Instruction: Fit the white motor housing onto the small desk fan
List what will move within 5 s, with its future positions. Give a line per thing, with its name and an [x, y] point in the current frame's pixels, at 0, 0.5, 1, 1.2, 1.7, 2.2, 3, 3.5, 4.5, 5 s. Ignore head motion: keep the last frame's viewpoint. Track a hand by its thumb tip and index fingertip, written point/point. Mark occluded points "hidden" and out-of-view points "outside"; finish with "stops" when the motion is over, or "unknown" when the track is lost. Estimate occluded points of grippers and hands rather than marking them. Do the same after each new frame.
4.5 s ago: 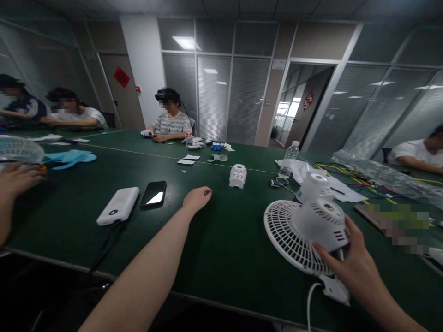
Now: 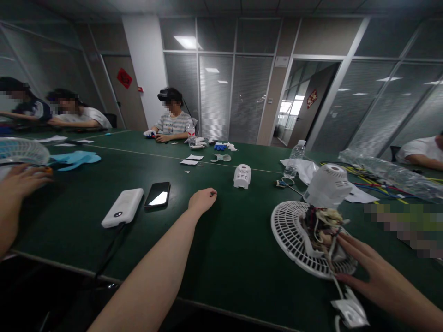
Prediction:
white vented motor housing: [242, 176] [242, 176] [242, 174] [242, 175] [264, 172] [272, 183] [257, 190] [253, 194] stops
left hand: [216, 194]/[216, 193] [225, 191]/[227, 186] [231, 199]/[232, 187] [231, 197]/[233, 187] [232, 199]/[233, 188] [233, 202]/[234, 188] [239, 197]/[239, 179] [238, 197]/[241, 184] [241, 203]/[243, 184] [242, 209]/[242, 182]

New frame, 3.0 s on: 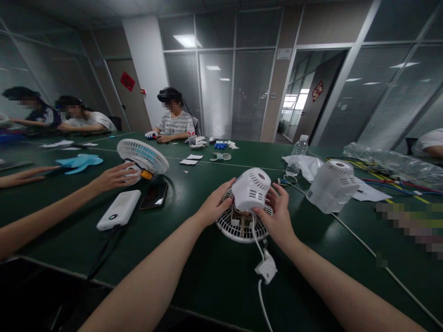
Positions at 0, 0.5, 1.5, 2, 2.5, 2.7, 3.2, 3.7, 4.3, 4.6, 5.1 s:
left hand: [232, 198]/[234, 179] [232, 198]/[236, 184] [234, 205]/[238, 184] [237, 210]/[237, 182] [236, 217]/[238, 184] [237, 217]/[237, 182] stops
right hand: [254, 207]/[272, 184] [253, 211]/[263, 185] [252, 215]/[263, 185] stops

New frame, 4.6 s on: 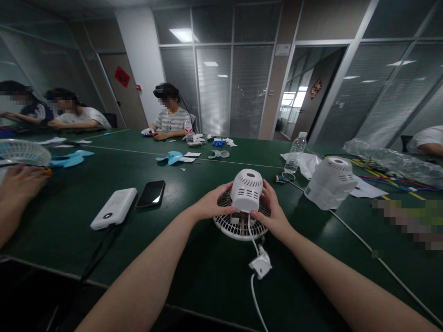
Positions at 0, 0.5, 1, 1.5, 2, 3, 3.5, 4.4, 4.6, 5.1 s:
left hand: [234, 210]/[235, 181] [234, 211]/[235, 182] [234, 211]/[235, 180] [234, 210]/[235, 183] [234, 210]/[236, 185] [235, 208]/[234, 178] [234, 211]/[234, 179] [234, 218]/[235, 180] stops

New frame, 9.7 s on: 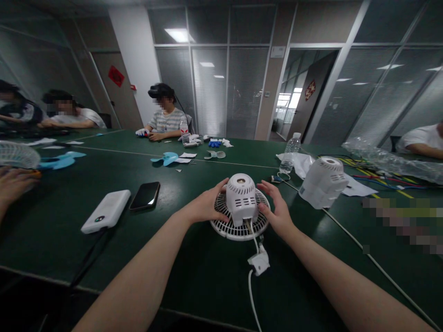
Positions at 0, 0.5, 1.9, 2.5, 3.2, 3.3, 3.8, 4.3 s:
small white desk fan: [239, 219] [238, 219] [232, 222] stops
left hand: [228, 221]/[229, 179] [228, 211]/[228, 191] [232, 210]/[232, 185] stops
right hand: [258, 204]/[263, 182] [251, 207]/[259, 181] [252, 210]/[255, 182] [251, 211]/[254, 184] [251, 210]/[254, 182] [251, 209]/[254, 182] [251, 212]/[252, 184] [252, 214]/[252, 187]

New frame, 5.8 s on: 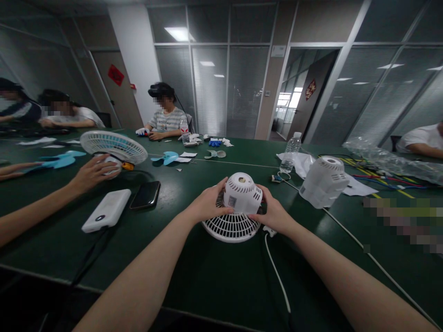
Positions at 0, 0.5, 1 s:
small white desk fan: [233, 220] [237, 208] [238, 209]
left hand: [231, 210]/[231, 180] [232, 205]/[228, 196] [226, 199]/[225, 197]
right hand: [251, 214]/[253, 185] [257, 207]/[258, 182] [260, 201]/[257, 191]

